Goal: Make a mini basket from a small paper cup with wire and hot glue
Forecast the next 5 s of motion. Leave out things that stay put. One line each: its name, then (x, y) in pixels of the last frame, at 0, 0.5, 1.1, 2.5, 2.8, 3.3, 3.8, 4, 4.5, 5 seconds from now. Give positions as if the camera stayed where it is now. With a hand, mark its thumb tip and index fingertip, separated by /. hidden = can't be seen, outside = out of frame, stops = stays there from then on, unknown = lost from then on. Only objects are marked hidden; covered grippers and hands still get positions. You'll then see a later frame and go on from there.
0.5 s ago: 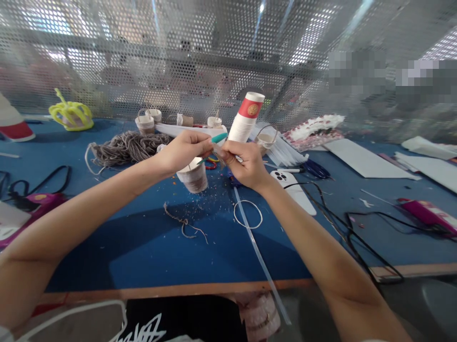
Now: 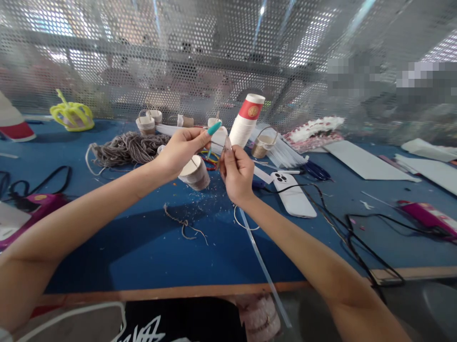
small twine-wrapped paper cup basket with wire handle: (195, 174) (199, 182) (195, 189) (179, 195) (184, 191) (193, 188) (193, 187) (191, 184) (184, 190) (179, 202)
left hand: (216, 126)/(207, 148) (211, 140)/(205, 156) (208, 144)/(202, 158) (210, 144)/(205, 155) (213, 148)/(209, 159) (213, 140)/(204, 154) (210, 138)/(201, 153) (208, 140)/(201, 154) (212, 150)/(202, 164) (212, 148)/(206, 163)
right hand: (227, 146)/(224, 166) (217, 153)/(222, 167) (220, 156)/(224, 169) (223, 150)/(228, 160) (220, 154)/(224, 164) (213, 154)/(226, 168) (212, 155)/(227, 167) (210, 157)/(228, 168) (213, 158)/(226, 166) (218, 158)/(218, 170)

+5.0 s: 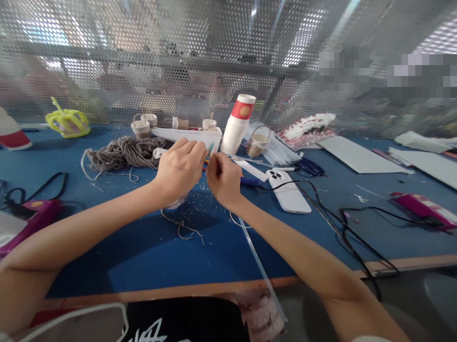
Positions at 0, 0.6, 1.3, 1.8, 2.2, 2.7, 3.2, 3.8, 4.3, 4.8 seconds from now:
small twine-wrapped paper cup basket with wire handle: (174, 202) (166, 197) (170, 188) (170, 187) (174, 189) (188, 181) (175, 183) (178, 184) (182, 194) (190, 189)
left hand: (203, 148)/(198, 163) (197, 147)/(194, 157) (204, 146)/(194, 158) (214, 143)/(195, 155) (214, 138)/(196, 153) (205, 139)/(193, 150) (197, 144)/(193, 154) (195, 140)/(189, 153) (202, 151)/(194, 167) (196, 143)/(187, 158)
right hand: (211, 158)/(211, 170) (210, 155)/(217, 164) (209, 156)/(220, 166) (208, 150)/(217, 167) (210, 148)/(215, 165) (208, 150)/(221, 165) (203, 156)/(219, 167) (203, 154)/(219, 165) (207, 155)/(214, 168) (223, 142)/(212, 145)

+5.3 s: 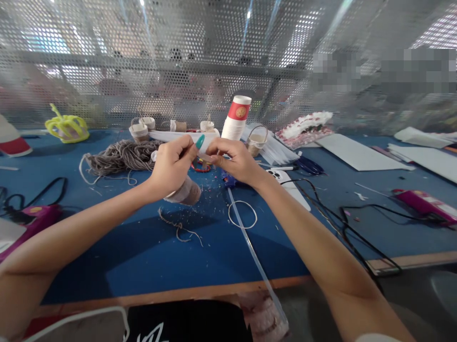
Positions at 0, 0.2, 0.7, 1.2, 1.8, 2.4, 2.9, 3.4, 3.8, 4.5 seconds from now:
small twine-wrapped paper cup basket with wire handle: (186, 191) (186, 191) (186, 194) (185, 195) (183, 189) (183, 189) (167, 184) (168, 176) (173, 176) (194, 182)
left hand: (196, 145)/(187, 160) (198, 147)/(190, 162) (202, 153)/(190, 165) (205, 156)/(191, 167) (203, 139)/(190, 156) (195, 135)/(186, 152) (193, 151)/(189, 159) (173, 173)/(182, 140) (179, 172)/(171, 157) (186, 153)/(198, 158)
right hand: (207, 159)/(207, 161) (207, 158)/(210, 164) (210, 157)/(216, 167) (205, 164)/(211, 176) (209, 152)/(212, 161) (219, 146)/(216, 160) (182, 201)/(186, 163) (195, 177)/(205, 188) (198, 174)/(198, 176) (186, 195)/(195, 171)

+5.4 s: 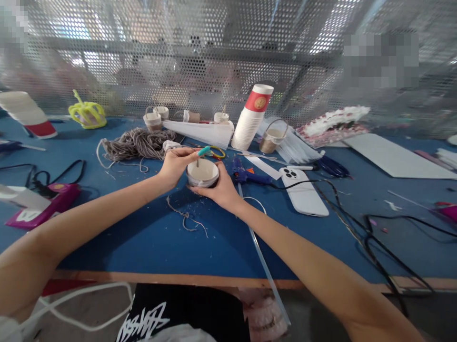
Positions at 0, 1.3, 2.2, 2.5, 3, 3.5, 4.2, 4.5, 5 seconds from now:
left hand: (203, 152)/(198, 157) (203, 189)/(206, 150) (202, 192)/(211, 159) (202, 192)/(211, 160) (203, 192)/(212, 162) (202, 193)/(213, 161) (202, 191)/(211, 160) (201, 186)/(211, 161) (186, 164)/(200, 148)
right hand: (191, 189)/(208, 169) (210, 166)/(210, 163) (214, 176)/(210, 169) (215, 175)/(211, 168) (217, 176)/(216, 175) (217, 176)/(217, 176) (216, 172)/(216, 172) (208, 174)/(210, 165) (202, 182)/(207, 158)

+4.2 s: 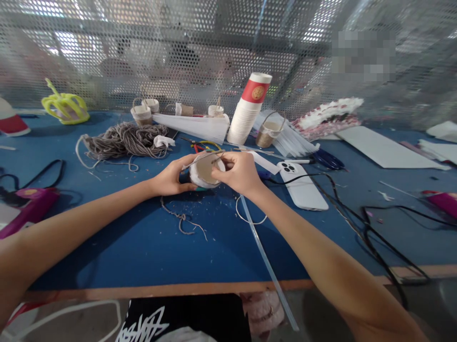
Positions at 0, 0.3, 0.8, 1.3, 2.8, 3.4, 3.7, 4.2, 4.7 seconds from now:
small twine-wrapped paper cup basket with wire handle: (206, 171) (204, 165) (201, 165) (198, 168) (198, 171) (197, 173) (197, 174) stops
left hand: (199, 189)/(207, 155) (197, 184)/(207, 156) (179, 160)/(194, 142) (184, 163)/(187, 159) (192, 166)/(189, 162) (186, 166)/(185, 164) (183, 164)/(187, 159) (190, 155)/(190, 155) (191, 155)/(188, 155)
right hand: (213, 168)/(213, 169) (205, 171)/(206, 161) (198, 180)/(202, 153) (195, 184)/(199, 157) (192, 186)/(204, 165) (187, 194)/(202, 159) (187, 195)/(199, 164) (184, 196)/(194, 165) (186, 196)/(193, 165)

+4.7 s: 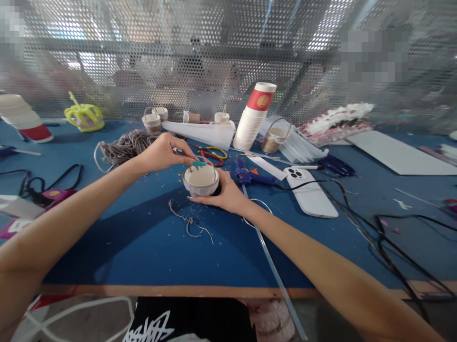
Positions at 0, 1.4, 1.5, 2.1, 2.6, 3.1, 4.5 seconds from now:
left hand: (198, 162)/(196, 161) (204, 156)/(208, 154) (204, 156)/(209, 153) (198, 168)/(210, 149) (198, 194)/(205, 149) (197, 201)/(204, 153) (196, 195)/(206, 164)
right hand: (194, 201)/(200, 171) (187, 192)/(208, 170) (188, 191)/(208, 172) (194, 190)/(205, 179) (210, 198)/(228, 169) (257, 188)/(252, 169) (241, 185)/(246, 187)

